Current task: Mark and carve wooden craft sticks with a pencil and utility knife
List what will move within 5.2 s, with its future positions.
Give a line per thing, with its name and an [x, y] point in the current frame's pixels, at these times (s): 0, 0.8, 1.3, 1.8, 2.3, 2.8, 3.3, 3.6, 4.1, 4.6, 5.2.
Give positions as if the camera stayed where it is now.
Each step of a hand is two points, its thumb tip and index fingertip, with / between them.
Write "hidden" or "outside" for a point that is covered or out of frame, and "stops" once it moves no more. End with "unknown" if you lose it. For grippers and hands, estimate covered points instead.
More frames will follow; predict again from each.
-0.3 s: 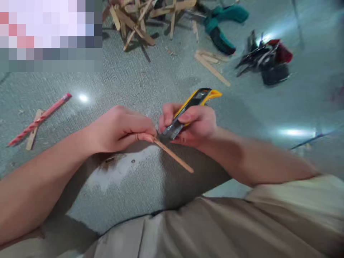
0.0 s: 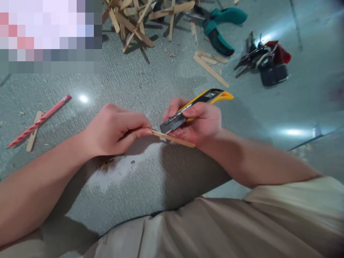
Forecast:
yellow and black utility knife: [195, 108] [216, 96] [218, 100] [227, 127] [196, 141] [191, 139] [189, 139] [188, 140] [186, 145] [187, 147] [187, 140]
wooden craft stick: [171, 138] [170, 118] [168, 106] [152, 120] [146, 121] stops
left hand: [152, 131]/[146, 138] [150, 123]/[148, 131] [149, 116]/[152, 118] [145, 119]/[145, 118] [141, 117]/[143, 122] [138, 117]/[142, 121] [137, 117]/[142, 121] [137, 118]/[142, 122] [140, 118]/[132, 126] [133, 124]/[131, 130] [135, 121]/[131, 129]
right hand: [181, 112]/[175, 116] [195, 84]/[185, 95] [187, 91]/[183, 94] [180, 98]/[172, 102] [159, 132]/[156, 130] [158, 128]/[156, 127] [157, 130]/[154, 131] [157, 132]/[153, 134] [157, 135]/[165, 144] [159, 137]/[163, 145] [163, 130]/[152, 131]

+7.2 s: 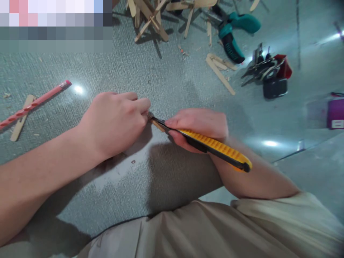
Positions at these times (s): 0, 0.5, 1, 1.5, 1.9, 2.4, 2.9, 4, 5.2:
yellow and black utility knife: [200, 142] [201, 140] [219, 131] [237, 147] [209, 150] [205, 151] [204, 152] [208, 149] [213, 149]
wooden craft stick: [152, 120] [152, 121] [151, 116] [151, 127] [153, 121] [152, 121] [152, 121] [155, 126] [158, 127]
left hand: [139, 115]/[133, 124] [139, 115]/[133, 124] [141, 122]/[133, 129] [150, 115]/[145, 116] [149, 115]/[144, 118] unknown
right hand: [168, 131]/[163, 131] [169, 130]/[161, 131] [187, 116]/[184, 112] [197, 134]/[195, 129] [175, 134]/[172, 140] [171, 136]/[170, 141] [168, 135]/[177, 143] [177, 136]/[179, 152] [177, 137]/[173, 141]

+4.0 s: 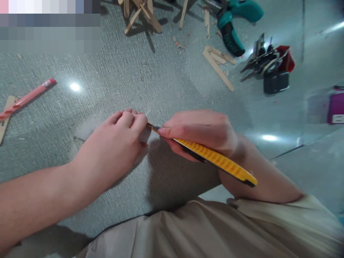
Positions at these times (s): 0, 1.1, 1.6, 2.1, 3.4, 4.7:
yellow and black utility knife: [202, 153] [207, 152] [200, 150] [201, 155] [233, 136] [257, 193]
wooden craft stick: [149, 127] [152, 127] [151, 128] [152, 129] [152, 121] [174, 207]
left hand: [140, 142]/[136, 139] [135, 141]/[135, 141] [150, 141]/[138, 139] [147, 140]/[137, 144] [141, 114]/[138, 122] [180, 233]/[162, 197]
right hand: [170, 139]/[173, 155] [170, 139]/[166, 144] [165, 138]/[157, 141] [162, 139]/[160, 147] [193, 117]/[190, 114] [206, 197]/[190, 187]

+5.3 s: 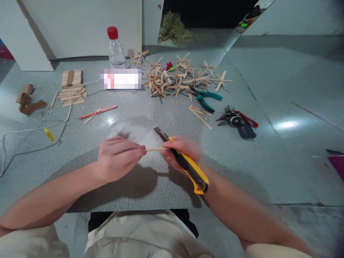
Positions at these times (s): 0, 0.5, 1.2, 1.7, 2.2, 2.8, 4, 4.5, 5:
yellow and black utility knife: [182, 158] [180, 166] [177, 154] [170, 151] [168, 150] [167, 155] stops
wooden craft stick: [150, 150] [151, 156] [145, 142] [145, 142] [142, 145] stops
left hand: [143, 153]/[145, 156] [141, 165]/[142, 168] [140, 144]/[139, 147] [143, 150]/[146, 132] [140, 151]/[150, 137] [140, 150]/[149, 137] [142, 150]/[149, 137] [142, 149]/[151, 138] [142, 150]/[152, 139]
right hand: [164, 151]/[161, 150] [164, 159]/[161, 157] [159, 145]/[157, 140] [157, 147]/[150, 140] [155, 149]/[146, 145] [154, 151]/[144, 148] [153, 150]/[145, 149] unknown

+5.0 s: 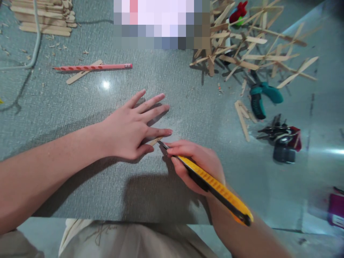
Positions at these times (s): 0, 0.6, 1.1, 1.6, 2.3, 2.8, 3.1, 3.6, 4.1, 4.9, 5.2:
yellow and black utility knife: [202, 178] [198, 179] [199, 176] [201, 174] [199, 177] [201, 173] [197, 181] [196, 180] [205, 170] [201, 174] [202, 173]
right hand: [170, 154]/[166, 155] [168, 156]/[164, 155] [163, 153]/[163, 155] [162, 149]/[158, 151] [163, 150]/[161, 154] [163, 149]/[160, 151] [161, 150]/[157, 153] [162, 151]/[158, 155] [167, 146]/[163, 148] [164, 149]/[160, 152] [165, 150]/[161, 153]

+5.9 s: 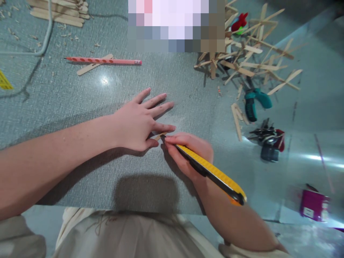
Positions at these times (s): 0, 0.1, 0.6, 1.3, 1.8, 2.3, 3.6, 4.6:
yellow and black utility knife: [202, 166] [200, 169] [199, 169] [230, 153] [223, 155] [229, 155] [223, 155] [213, 160]
wooden craft stick: [159, 136] [158, 137] [159, 137] [166, 129] [165, 132] [166, 135] [165, 134] [162, 138]
left hand: [158, 142]/[174, 130] [158, 142]/[174, 130] [158, 141]/[174, 130] [161, 129]/[158, 132] [160, 126]/[158, 130] [162, 130]/[156, 135] [160, 128]/[160, 133] [160, 132]/[158, 138]
right hand: [167, 144]/[164, 145] [166, 144]/[163, 145] [167, 145]/[164, 147] [189, 133]/[189, 131] [182, 137]/[180, 136] [183, 136]/[184, 135] [177, 137]/[176, 138] [171, 144]/[169, 144]

